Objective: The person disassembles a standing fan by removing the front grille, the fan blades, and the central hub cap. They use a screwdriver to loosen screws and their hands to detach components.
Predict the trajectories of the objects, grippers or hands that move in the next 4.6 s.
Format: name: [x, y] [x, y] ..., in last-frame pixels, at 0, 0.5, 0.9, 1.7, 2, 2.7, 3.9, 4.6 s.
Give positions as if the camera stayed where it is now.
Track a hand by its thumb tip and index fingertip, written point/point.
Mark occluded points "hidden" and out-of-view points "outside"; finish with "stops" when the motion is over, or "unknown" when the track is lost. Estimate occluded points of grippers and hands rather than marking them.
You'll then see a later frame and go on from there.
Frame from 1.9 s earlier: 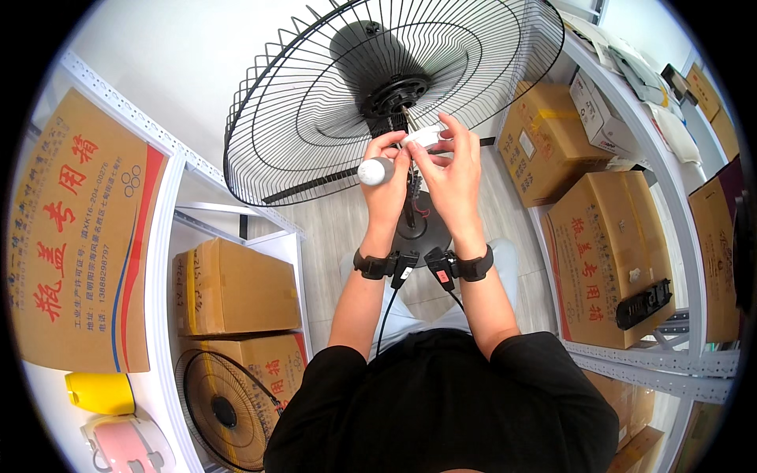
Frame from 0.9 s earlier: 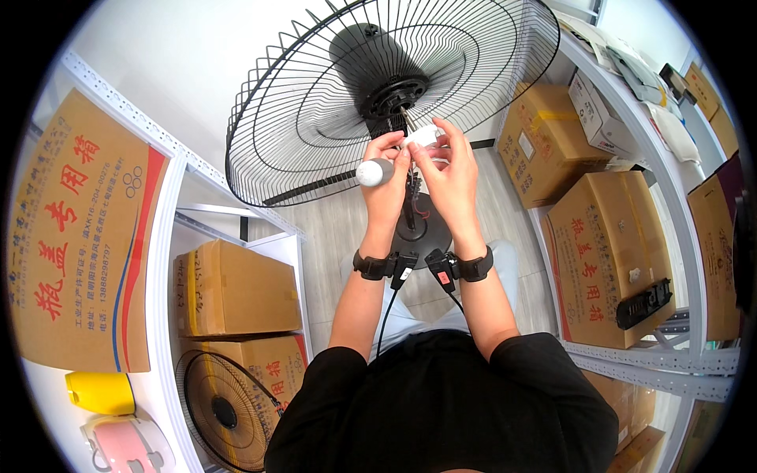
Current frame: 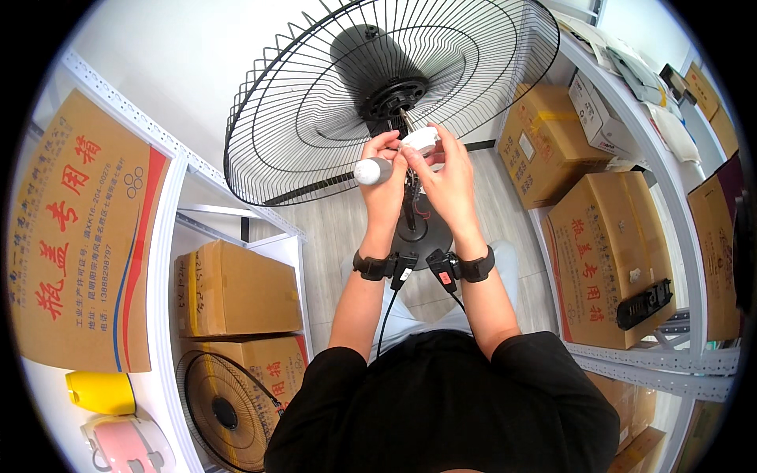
white round plastic cap: [420, 138] [426, 138] [418, 144] [504, 157] [588, 192] [623, 249] [637, 254] [637, 254]
screwdriver with gray and white handle: [371, 171] [375, 173] [371, 177] [390, 190] [407, 187] [441, 190] [374, 223] [366, 219]
left hand: [406, 149]/[394, 133] [406, 150]/[398, 136] [408, 155]/[400, 140] [430, 172]/[423, 158] [446, 176]/[441, 165] [477, 189]/[473, 179] [375, 181]/[352, 182] [357, 191]/[346, 187]
right hand: [421, 142]/[436, 120] [423, 143]/[439, 124] [431, 139]/[428, 129] [486, 174]/[493, 170] [576, 196]/[583, 198] [613, 251]/[617, 250] [471, 98]/[452, 120] [482, 118]/[495, 123]

